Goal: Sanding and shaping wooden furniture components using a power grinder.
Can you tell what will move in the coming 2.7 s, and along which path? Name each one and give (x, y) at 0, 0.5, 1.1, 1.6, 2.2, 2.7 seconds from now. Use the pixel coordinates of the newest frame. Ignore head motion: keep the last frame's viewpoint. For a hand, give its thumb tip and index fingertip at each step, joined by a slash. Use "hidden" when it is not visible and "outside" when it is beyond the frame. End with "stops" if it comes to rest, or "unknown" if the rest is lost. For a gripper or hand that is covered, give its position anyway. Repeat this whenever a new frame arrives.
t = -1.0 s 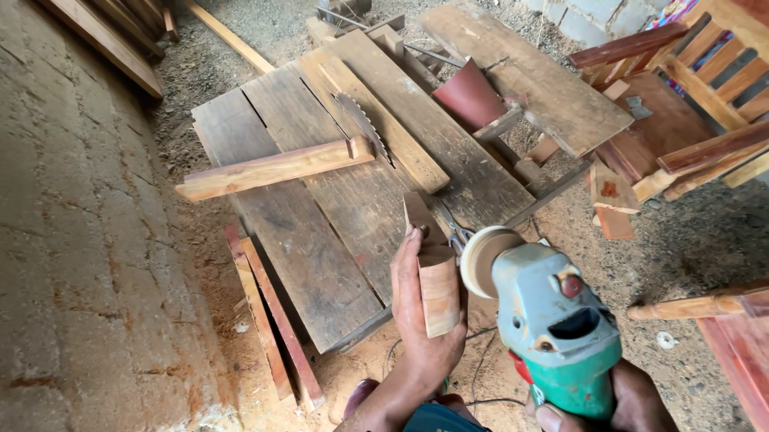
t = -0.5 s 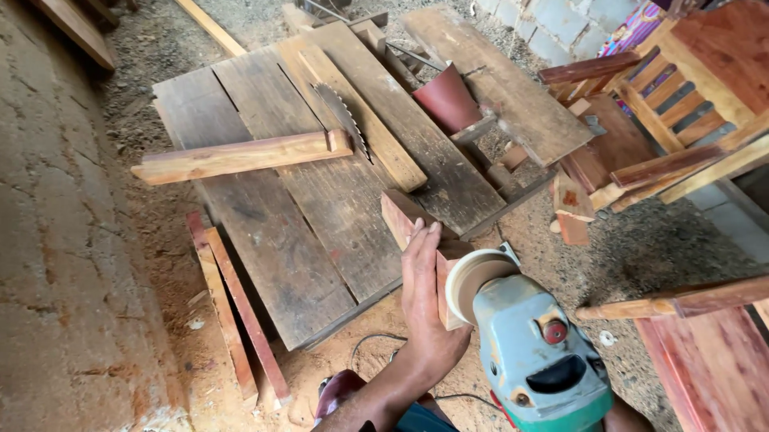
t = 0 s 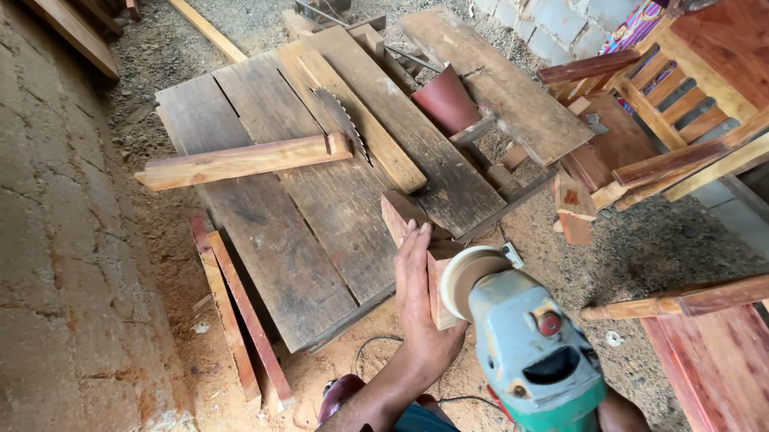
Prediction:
green and grey angle grinder: (533, 343) (542, 333) (528, 325) (522, 285) (423, 275) (362, 323)
shaped wooden piece with rounded end: (429, 258) (431, 258) (429, 263) (371, 289) (260, 359) (249, 368)
left hand: (478, 284)/(427, 230) (467, 281)/(424, 229) (470, 286)/(419, 232) (424, 300)/(340, 273) (298, 361)/(241, 355) (293, 369)/(223, 371)
right hand: (567, 310)/(570, 273) (588, 341)/(591, 305) (588, 393)/(591, 341) (528, 370)/(522, 321) (473, 265)/(450, 237) (415, 259)/(383, 224)

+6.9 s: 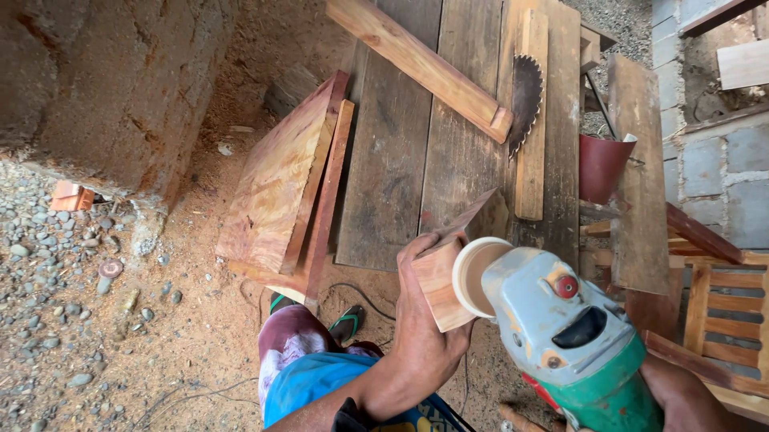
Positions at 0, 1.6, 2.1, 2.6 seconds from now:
left hand: (478, 304)/(432, 234) (478, 297)/(427, 227) (499, 306)/(428, 228) (477, 301)/(433, 231)

